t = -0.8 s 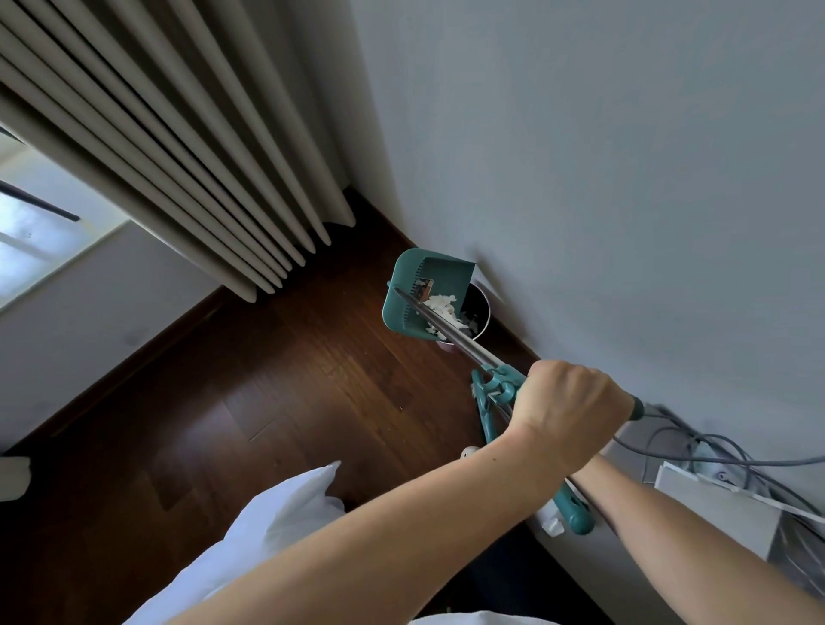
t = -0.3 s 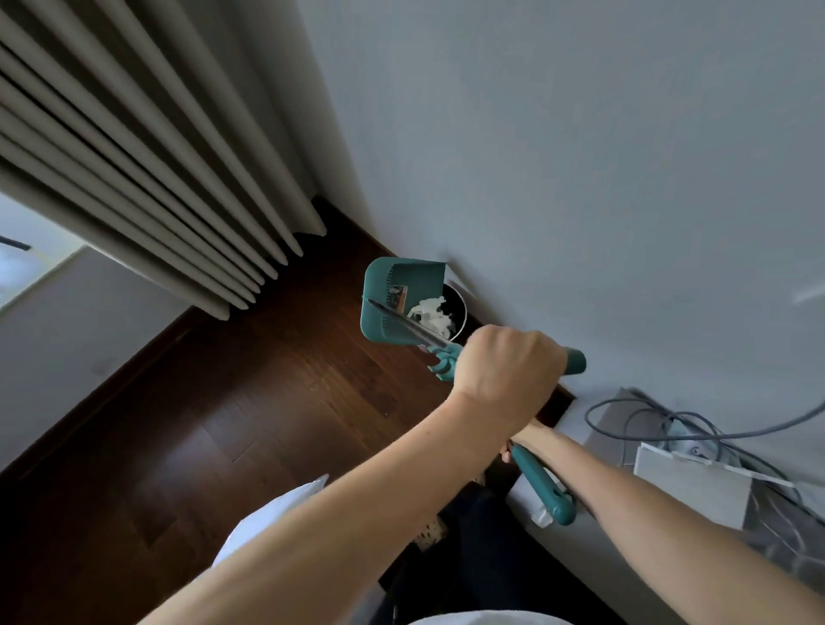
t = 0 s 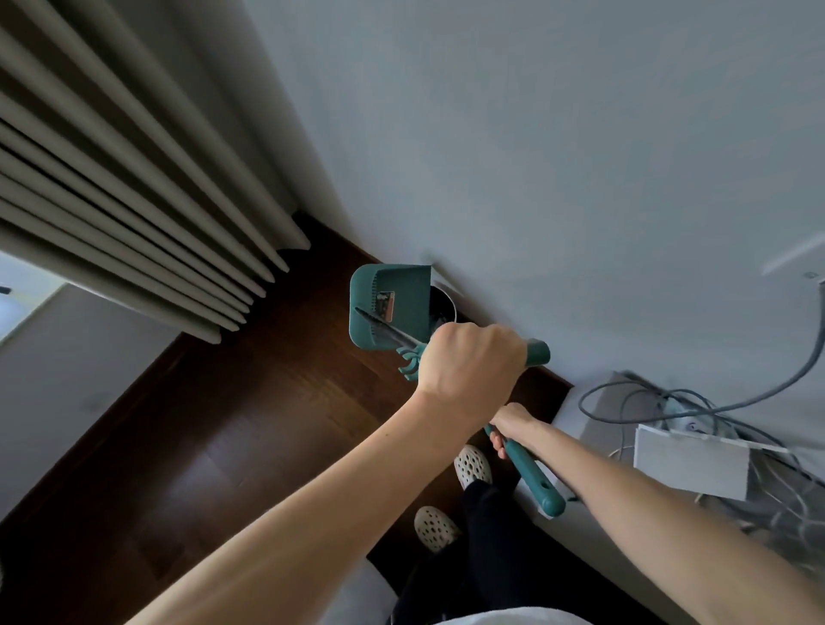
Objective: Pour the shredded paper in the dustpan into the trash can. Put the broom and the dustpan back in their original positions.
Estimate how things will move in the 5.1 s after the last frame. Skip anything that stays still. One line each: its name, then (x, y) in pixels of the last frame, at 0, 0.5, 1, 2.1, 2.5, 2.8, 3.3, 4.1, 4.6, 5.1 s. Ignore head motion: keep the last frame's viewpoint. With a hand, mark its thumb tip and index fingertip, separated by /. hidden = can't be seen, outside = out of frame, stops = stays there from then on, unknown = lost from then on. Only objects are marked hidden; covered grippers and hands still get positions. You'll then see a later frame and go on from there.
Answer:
green long-handled dustpan: (389, 305) (401, 297) (399, 261) (301, 268) (294, 276) (254, 262) (171, 261) (136, 225) (93, 194) (183, 174)
green broom with metal shaft: (498, 436) (489, 408) (467, 393) (400, 411) (412, 408) (399, 396) (313, 362) (212, 241) (140, 213) (180, 196)
white shredded paper: (425, 330) (435, 336) stops
left hand: (487, 396)/(482, 390) (494, 364)/(460, 354) (442, 337)/(396, 321) (311, 393)/(272, 369) (292, 352)/(253, 334) (256, 312)/(230, 304) (188, 215)/(168, 223) (137, 105)/(148, 151) (96, 81)/(104, 123) (187, 107)/(185, 135)
right hand: (496, 424)/(491, 428) (488, 418)/(488, 427) (477, 403)/(471, 412) (402, 430)/(398, 430) (405, 437)/(404, 428) (394, 420)/(383, 413) (301, 388)/(299, 383) (215, 241)/(211, 226) (128, 201)/(145, 198) (187, 181)/(190, 174)

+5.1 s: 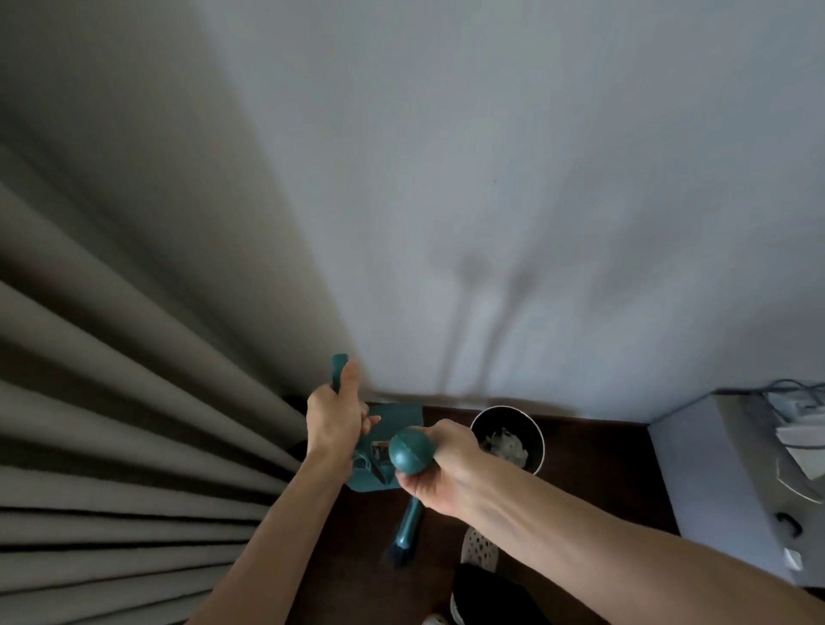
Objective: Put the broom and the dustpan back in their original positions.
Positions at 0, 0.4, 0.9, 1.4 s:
green long-handled dustpan: (382, 442) (397, 399) (380, 398) (367, 389)
green broom with metal shaft: (412, 470) (405, 438) (399, 421) (400, 421)
left hand: (350, 363)/(362, 395) (361, 347)/(368, 369) (347, 365)/(353, 384) (340, 378)/(347, 395)
right hand: (414, 447)/(402, 438) (402, 427)/(388, 416) (405, 413)/(391, 418) (393, 398)/(392, 412)

